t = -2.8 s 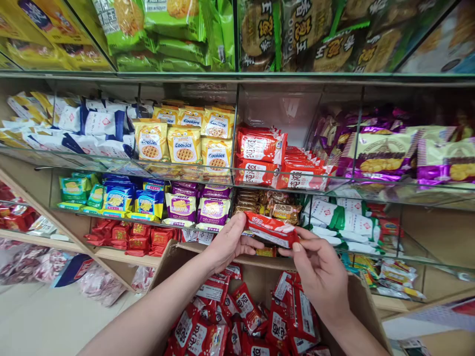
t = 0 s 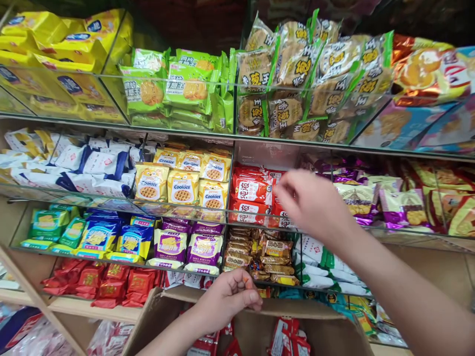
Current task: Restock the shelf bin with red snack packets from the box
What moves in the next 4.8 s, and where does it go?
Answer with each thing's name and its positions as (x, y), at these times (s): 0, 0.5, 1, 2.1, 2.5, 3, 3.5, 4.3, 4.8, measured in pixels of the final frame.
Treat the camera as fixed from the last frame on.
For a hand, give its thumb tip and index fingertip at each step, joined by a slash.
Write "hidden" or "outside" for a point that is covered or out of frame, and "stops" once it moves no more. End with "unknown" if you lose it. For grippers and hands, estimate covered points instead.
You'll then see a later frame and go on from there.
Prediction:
red snack packet: hidden hidden hidden (261, 291) (310, 226) (276, 174) (278, 177) (282, 181) (282, 181)
left hand: (261, 294)/(251, 294) (262, 293)/(259, 296) (262, 296)/(259, 292) (257, 285)/(260, 275) (259, 284)/(257, 277) (261, 296)/(259, 287) (263, 297)/(259, 293) (264, 298)/(260, 296) (265, 299)/(262, 295)
right hand: (275, 192)/(275, 197) outside outside (262, 293)/(262, 271) (309, 243)/(321, 212) (274, 175)/(274, 171) (264, 181)/(267, 170) unknown

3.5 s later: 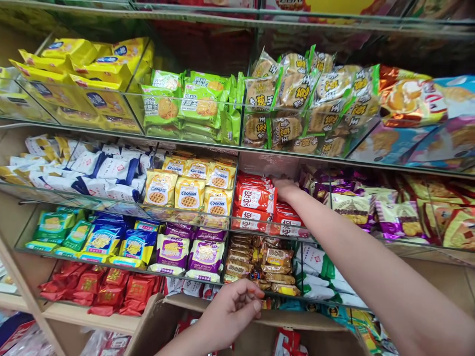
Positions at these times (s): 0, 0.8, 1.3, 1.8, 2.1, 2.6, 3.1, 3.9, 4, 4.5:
red snack packet: hidden hidden hidden hidden (272, 351) (266, 293) (261, 288) (310, 198) (296, 188) (279, 188)
left hand: (266, 302)/(262, 299) (267, 303)/(263, 301) (268, 304)/(265, 301) (270, 304)/(265, 301) (253, 304)/(269, 287) (264, 287)/(265, 272) (259, 290)/(252, 257) (256, 279)/(257, 271) (258, 282)/(258, 273) (261, 290)/(261, 281)

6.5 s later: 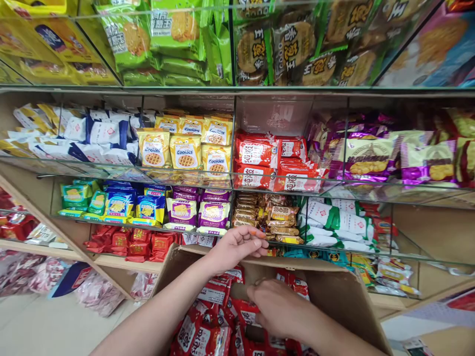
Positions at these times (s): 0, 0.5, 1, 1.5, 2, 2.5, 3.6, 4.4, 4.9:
red snack packet: (250, 315) (262, 257) (268, 249) (268, 250) (266, 250) (263, 247) (321, 166) (287, 148) (287, 146)
left hand: (264, 241)/(264, 238) (264, 240)/(262, 230) (267, 265)/(263, 218) (259, 274)/(256, 211) (253, 276)/(256, 214) (252, 270)/(250, 213) (257, 248)/(255, 210) (259, 255)/(259, 215) (258, 254)/(260, 218)
right hand: (265, 318)/(253, 312) (277, 236)/(274, 236) (291, 228)/(282, 228) (290, 230)/(280, 229) (289, 228)/(277, 230) (270, 257)/(272, 228) (318, 180)/(336, 153) (289, 156)/(287, 145) (287, 150)/(289, 143)

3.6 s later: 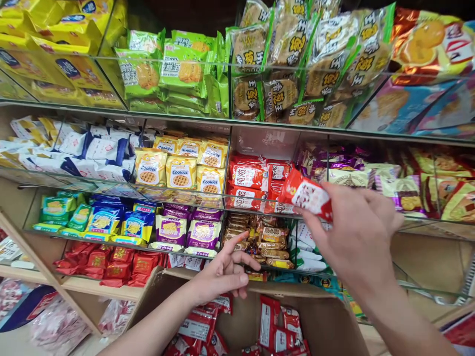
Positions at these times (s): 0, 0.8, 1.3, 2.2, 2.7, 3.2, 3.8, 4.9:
red snack packet: (308, 196) (278, 172) (279, 170) (284, 173) stops
left hand: (247, 276)/(247, 233) (249, 284)/(251, 239) (248, 283)/(251, 242) (257, 285)/(245, 282) (257, 279)/(253, 277) (254, 278)/(255, 277) (252, 262)/(256, 248) (249, 262)/(247, 243)
right hand: (306, 208)/(320, 184) (281, 180)/(279, 169) (279, 175)/(281, 168) outside unknown

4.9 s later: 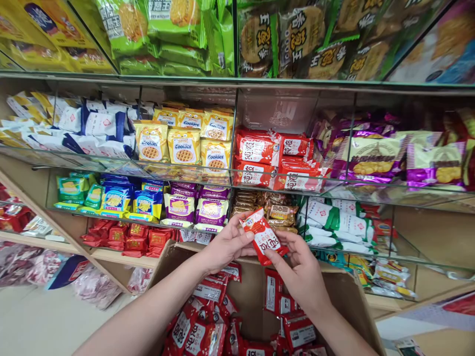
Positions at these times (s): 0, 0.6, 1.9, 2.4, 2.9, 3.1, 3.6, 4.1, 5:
red snack packet: (263, 236) (270, 257) (287, 147) (289, 147) (289, 148) (290, 146) (290, 147) (288, 148) (295, 148)
left hand: (255, 235)/(254, 218) (265, 259)/(262, 221) (262, 250)/(262, 243) stops
right hand: (270, 252)/(273, 236) (278, 248)/(282, 237) (288, 152)/(287, 147) (303, 145)/(297, 148) (301, 152)/(295, 150) (302, 147)/(294, 139) (304, 150)/(300, 147) (304, 149)/(296, 147) (305, 170)/(299, 174)

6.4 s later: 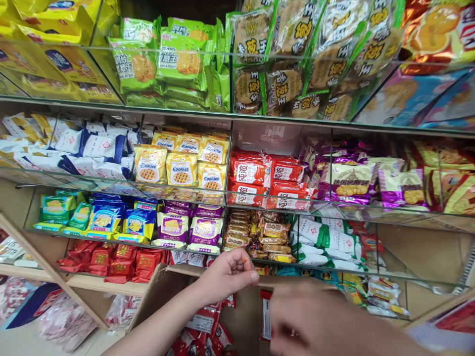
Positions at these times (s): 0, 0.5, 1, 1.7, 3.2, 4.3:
red snack packet: hidden hidden hidden (258, 266) (268, 265) (282, 173)
left hand: (259, 273)/(250, 272) (260, 273)/(254, 272) (259, 273)/(255, 270) (254, 257)/(257, 252) (258, 269)/(254, 250) (258, 277)/(256, 266)
right hand: (278, 319)/(280, 325) (276, 345)/(261, 328) (269, 346)/(262, 348) (272, 253)/(272, 260) (268, 273)/(276, 252) (291, 176)/(283, 170)

